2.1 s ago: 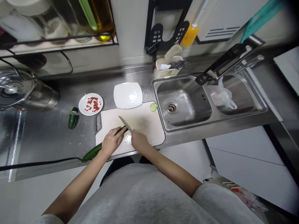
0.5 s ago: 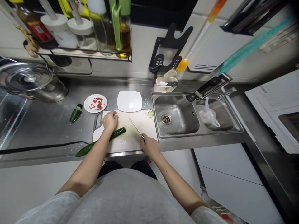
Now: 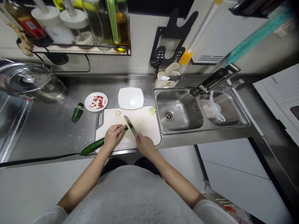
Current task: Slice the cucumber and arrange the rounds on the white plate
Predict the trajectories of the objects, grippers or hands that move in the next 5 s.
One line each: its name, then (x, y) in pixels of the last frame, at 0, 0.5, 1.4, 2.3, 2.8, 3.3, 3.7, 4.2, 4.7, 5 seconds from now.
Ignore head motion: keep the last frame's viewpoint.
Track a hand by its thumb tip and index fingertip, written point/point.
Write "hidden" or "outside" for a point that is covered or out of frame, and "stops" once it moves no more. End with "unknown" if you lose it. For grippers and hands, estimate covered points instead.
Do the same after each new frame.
kitchen knife with black handle: (133, 129) (131, 130) (131, 131) (131, 131) (129, 129) (132, 130) (140, 132) (142, 134) (145, 131) (143, 131)
thin cucumber round: hidden hidden hidden hidden hidden hidden (133, 125) (132, 124) (119, 114) (119, 113)
left hand: (124, 130)/(126, 127) (125, 131)/(127, 127) (125, 131)/(127, 127) (125, 131)/(128, 127) (125, 131)/(127, 127) (125, 130)/(126, 127) (127, 125)/(126, 120) (131, 123)/(132, 123) (117, 113)/(118, 114) (116, 112)/(118, 112)
right hand: (137, 137)/(137, 137) (136, 138)/(136, 138) (136, 139)/(136, 140) (135, 138)/(135, 139) (134, 137)/(133, 137) (136, 138)/(136, 135) (142, 140)/(141, 130) (144, 140)/(143, 131) (149, 138)/(149, 131) (147, 137)/(147, 131)

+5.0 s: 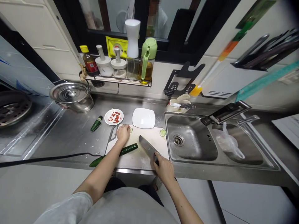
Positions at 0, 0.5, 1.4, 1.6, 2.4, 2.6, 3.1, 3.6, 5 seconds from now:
kitchen knife with black handle: (151, 152) (148, 151) (141, 151) (141, 152) (141, 153) (142, 154) (140, 154) (140, 153) (150, 155)
left hand: (129, 129)/(130, 129) (133, 145)/(134, 142) (134, 149)/(137, 146) (134, 149)/(136, 146) (134, 149)/(137, 146) (134, 148)/(137, 146) (134, 149)/(137, 146) (134, 148)/(137, 146) (131, 134)/(131, 134)
right hand: (155, 160)/(155, 152) (151, 158)/(150, 156) (144, 160)/(144, 160) (145, 161)/(144, 161) (145, 162)/(144, 162) (145, 163)/(144, 163) (144, 163)/(143, 162) (143, 161)/(142, 162) (152, 164)/(154, 156)

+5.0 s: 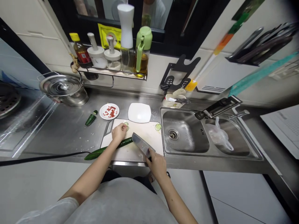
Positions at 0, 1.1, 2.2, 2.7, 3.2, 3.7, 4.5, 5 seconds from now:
kitchen knife with black handle: (145, 148) (144, 144) (135, 147) (133, 146) (133, 145) (132, 144) stops
left hand: (127, 128)/(127, 128) (122, 146)/(123, 139) (122, 145)/(128, 140) stops
right hand: (147, 156)/(149, 149) (148, 151)/(148, 148) (138, 155)/(137, 154) (137, 156)/(136, 154) (137, 156)/(135, 153) (138, 156)/(135, 154) (137, 155)/(134, 153) (136, 153)/(134, 152)

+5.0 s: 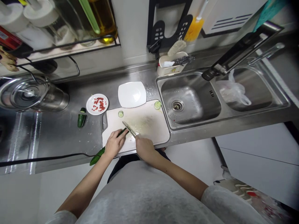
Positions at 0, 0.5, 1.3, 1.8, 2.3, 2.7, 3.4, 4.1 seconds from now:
kitchen knife with black handle: (132, 132) (131, 129) (137, 129) (142, 130) (149, 129) (149, 128) (143, 129) (136, 133)
thin cucumber round: hidden hidden (131, 124) (130, 124) (122, 115) stops
left hand: (124, 137)/(128, 129) (124, 137)/(128, 129) (120, 133)/(119, 124) (129, 124)/(130, 120) (120, 116)/(121, 115) (119, 115)/(120, 114) (123, 133)/(125, 130) (127, 134)/(128, 129)
right hand: (139, 142)/(137, 141) (139, 141)/(137, 139) (141, 137)/(140, 129) (144, 137)/(141, 128) (154, 137)/(152, 128) (154, 136)/(153, 128) (148, 136)/(147, 133) (142, 143)/(141, 141)

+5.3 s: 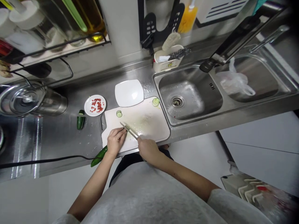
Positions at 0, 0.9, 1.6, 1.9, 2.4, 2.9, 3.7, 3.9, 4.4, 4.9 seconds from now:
kitchen knife with black handle: (133, 133) (131, 131) (130, 130) (131, 130) (130, 128) (132, 129) (145, 130) (148, 129) (151, 130) (150, 129)
thin cucumber round: hidden hidden hidden hidden hidden hidden (133, 125) (134, 126) (128, 114) (126, 111)
left hand: (125, 133)/(127, 130) (126, 133)/(127, 130) (126, 133)/(127, 130) (126, 133)/(127, 129) (126, 133)/(127, 129) (125, 133)/(127, 128) (124, 126)/(124, 120) (133, 126)/(134, 123) (126, 113)/(127, 113) (123, 110)/(125, 111)
right hand: (142, 144)/(139, 142) (139, 142)/(137, 141) (139, 141)/(137, 140) (139, 141)/(136, 140) (138, 139)/(136, 138) (139, 135)/(139, 135) (151, 132)/(148, 124) (152, 133)/(149, 125) (158, 136)/(155, 128) (158, 134)/(155, 127)

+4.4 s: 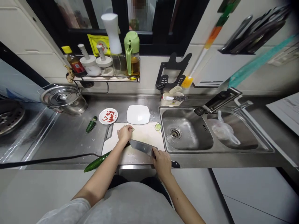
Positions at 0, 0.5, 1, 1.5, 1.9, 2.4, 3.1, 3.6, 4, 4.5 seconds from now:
kitchen knife with black handle: (149, 149) (149, 148) (145, 142) (135, 148) (135, 148) (134, 149) (133, 148) (133, 147) (132, 145) (131, 144)
left hand: (131, 128)/(132, 128) (130, 126)/(130, 127) (124, 139)/(125, 138) (126, 145)/(128, 142) stops
right hand: (154, 156)/(153, 148) (154, 155)/(153, 147) (148, 150)/(148, 151) (139, 156)/(139, 158) (138, 157)/(138, 159) (139, 161)/(137, 160) (138, 160)/(135, 158) (137, 159)/(135, 158) (137, 158)/(134, 157) (136, 157)/(133, 156)

